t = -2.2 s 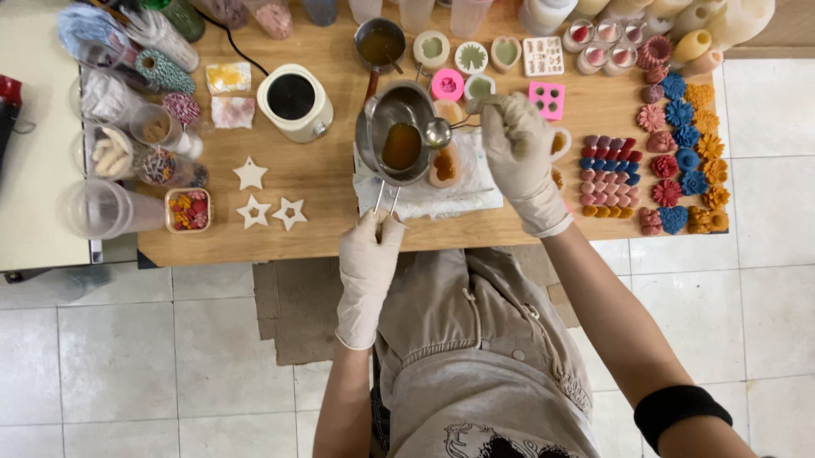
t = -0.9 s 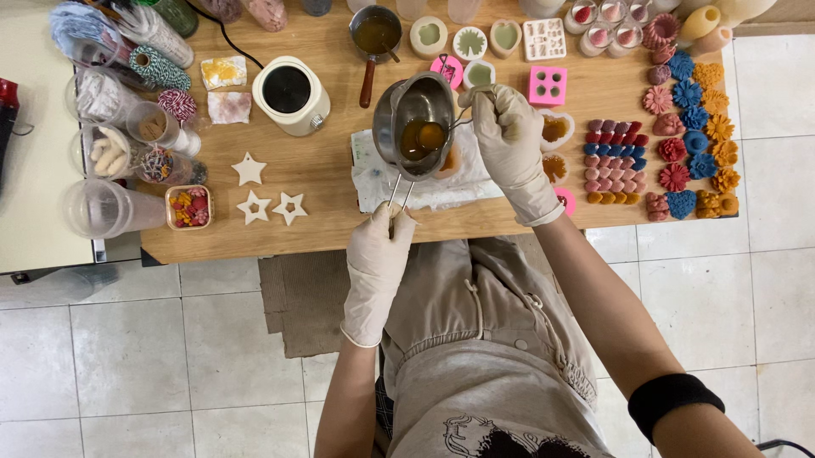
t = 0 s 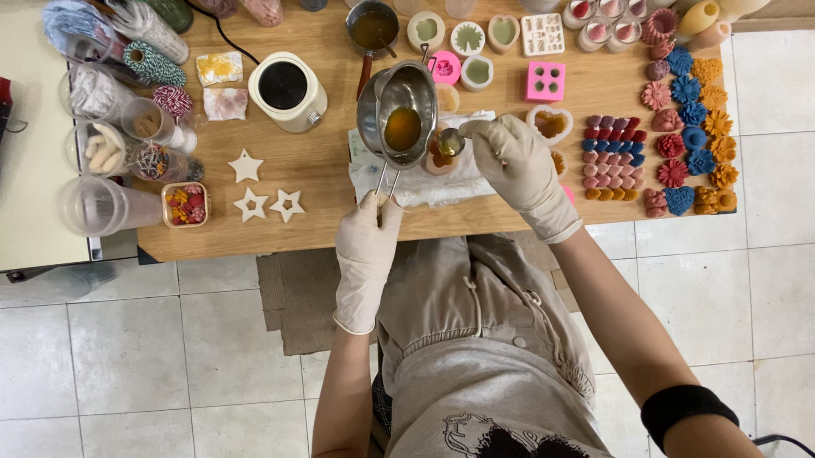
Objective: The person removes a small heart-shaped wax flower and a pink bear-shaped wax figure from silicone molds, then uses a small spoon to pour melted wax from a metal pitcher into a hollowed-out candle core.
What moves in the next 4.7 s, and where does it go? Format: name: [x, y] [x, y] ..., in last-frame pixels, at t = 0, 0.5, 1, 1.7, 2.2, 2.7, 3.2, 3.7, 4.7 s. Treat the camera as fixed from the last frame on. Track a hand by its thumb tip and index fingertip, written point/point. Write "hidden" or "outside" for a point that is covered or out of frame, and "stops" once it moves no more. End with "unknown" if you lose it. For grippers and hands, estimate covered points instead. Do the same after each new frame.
steel melting pitcher with wire handle: [399, 116] [400, 117] [418, 122] [419, 123] [403, 112] [402, 109] [404, 110] [417, 112] [408, 108]
small metal spoon: [452, 141] [453, 133] [431, 112] [431, 131] [448, 144] [452, 150] [453, 144] [427, 109] [440, 138]
left hand: [396, 203]/[387, 205] [396, 204]/[388, 208] [409, 210]/[403, 211] [409, 210]/[402, 213] [396, 199]/[389, 203] [396, 197]/[389, 201] [395, 197]/[389, 200] [405, 201]/[398, 205] [396, 195]/[389, 200]
right hand: [478, 136]/[468, 124] [497, 114]/[485, 111] [455, 117]/[445, 103] [472, 97]/[466, 98] [495, 109]/[485, 109] [478, 147]/[469, 135] [490, 133]/[479, 130] [451, 99]/[442, 90] [488, 99]/[476, 107]

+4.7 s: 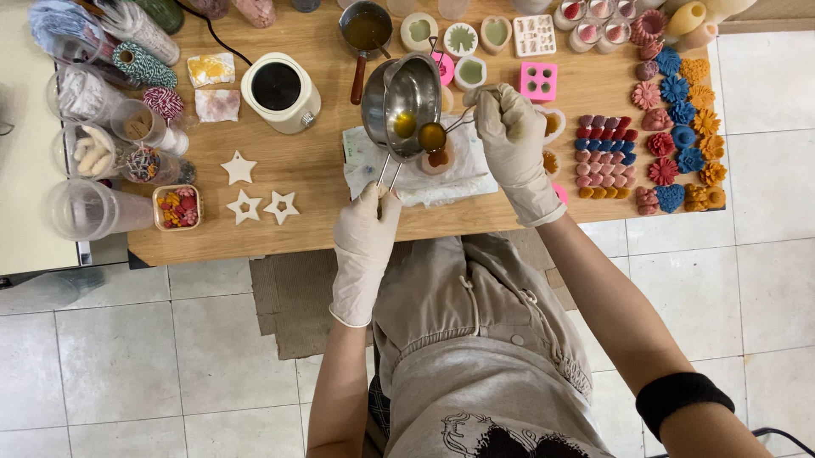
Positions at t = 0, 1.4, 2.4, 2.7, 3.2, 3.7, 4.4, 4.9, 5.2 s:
small metal spoon: [436, 135] [448, 129] [416, 131] [441, 137] [444, 139] [438, 143] [419, 78] [415, 141] [435, 125]
left hand: [392, 193]/[385, 198] [385, 187]/[381, 189] [396, 195]/[389, 194] [382, 186]/[377, 188] [379, 182]/[375, 185] [379, 184]/[374, 186] [387, 190]/[383, 192] [393, 200]/[384, 198] [377, 199]/[371, 199]
right hand: [483, 96]/[471, 104] [488, 125]/[475, 122] [462, 88]/[452, 96] [491, 99]/[480, 104] [474, 140]/[463, 131] [468, 180]/[443, 167] [461, 102]/[457, 94] [457, 99]/[447, 92] [498, 102]/[485, 106]

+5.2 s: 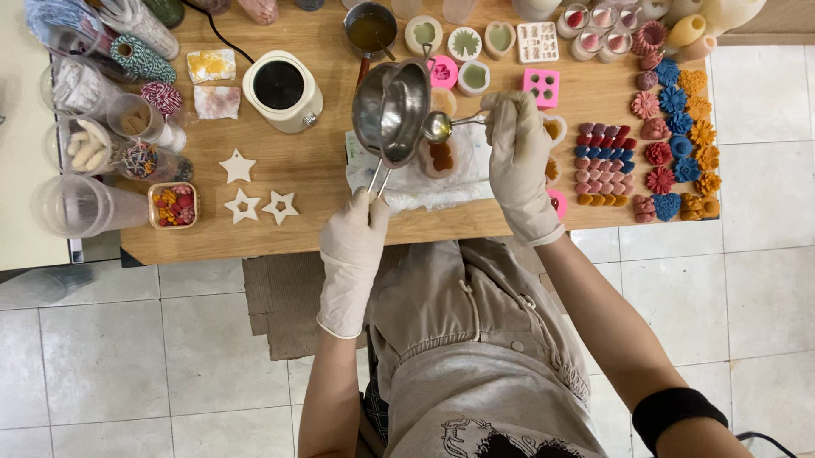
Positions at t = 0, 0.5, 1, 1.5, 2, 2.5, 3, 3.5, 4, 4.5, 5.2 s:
steel melting pitcher with wire handle: [392, 111] [384, 109] [391, 109] [408, 108] [401, 112] [374, 108] [374, 109] [378, 111] [378, 114] [299, 101] [259, 58]
small metal spoon: [441, 126] [446, 137] [448, 140] [420, 95] [412, 129] [447, 139] [449, 141] [450, 147] [416, 129] [306, 106] [261, 68]
left hand: [379, 199]/[372, 198] [373, 197]/[366, 195] [381, 199]/[372, 196] [395, 203]/[382, 201] [385, 209]/[377, 202] [368, 202]/[360, 198] [369, 203]/[362, 202] [369, 203]/[362, 202] [378, 206]/[371, 208] [324, 185]/[326, 184] [285, 117]/[277, 134]
right hand: [505, 105]/[491, 109] [475, 167]/[463, 161] [473, 175]/[460, 167] [452, 127]/[438, 109] [483, 109]/[471, 107] [481, 173]/[467, 158] [479, 189]/[462, 181] [476, 191]/[460, 181] [471, 155]/[464, 139] [391, 206]/[391, 166] [485, 223]/[488, 191]

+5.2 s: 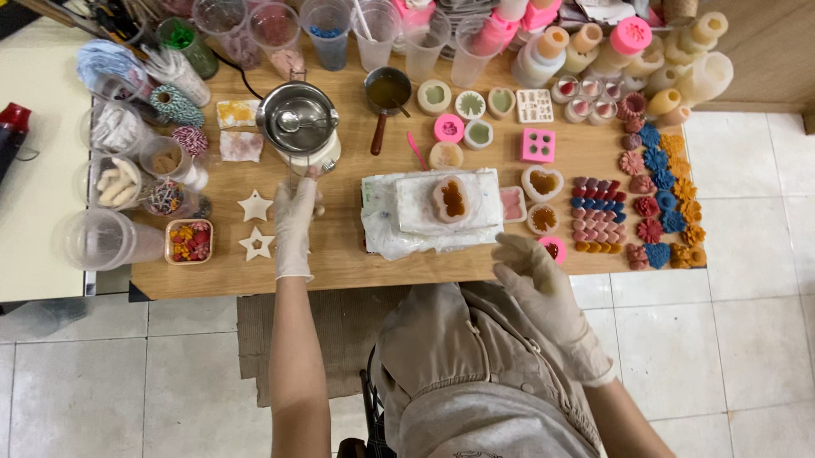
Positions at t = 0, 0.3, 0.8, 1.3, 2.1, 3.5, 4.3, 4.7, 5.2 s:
bear-shaped silicone mold: [451, 200] [451, 200] [445, 209] [447, 208] [450, 203] [489, 161] [473, 168] [477, 159] [495, 157]
left hand: [316, 169]/[306, 183] [312, 198]/[280, 201] [368, 234]/[332, 207] [386, 241]/[356, 212] [396, 241]/[368, 214] [370, 223]/[349, 204] [376, 216]/[347, 200] [378, 220]/[353, 207] [479, 252]/[477, 235]
right hand: [504, 268]/[504, 238] [483, 248]/[468, 187] [446, 219]/[426, 205] [450, 219]/[427, 205] [453, 216]/[429, 201] [493, 177]/[475, 165] [477, 176]/[458, 168] [481, 173]/[466, 163] [616, 235]/[624, 223]

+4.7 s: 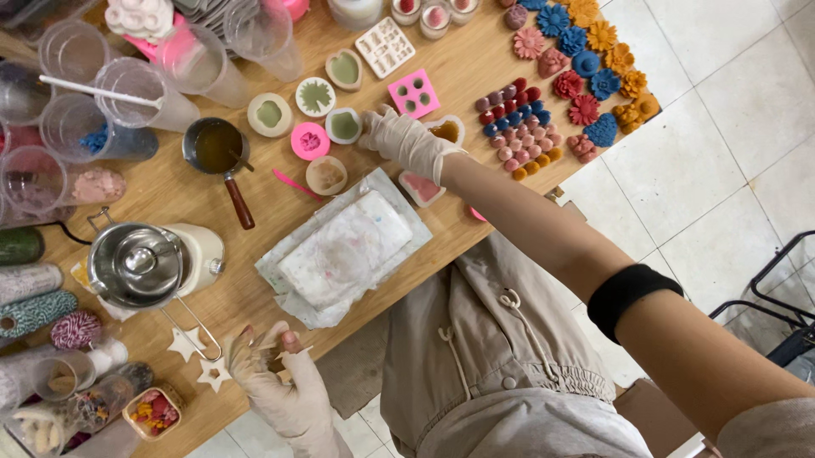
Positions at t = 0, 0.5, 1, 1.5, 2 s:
left hand: [292, 336]/[257, 337] [417, 296]/[405, 280] [486, 310]/[482, 291] [499, 312]/[492, 282] [501, 304]/[493, 274]
right hand: [389, 146]/[366, 144] [563, 160]/[567, 140] [548, 170]/[554, 156] [551, 172]/[564, 163] [550, 170]/[574, 166]

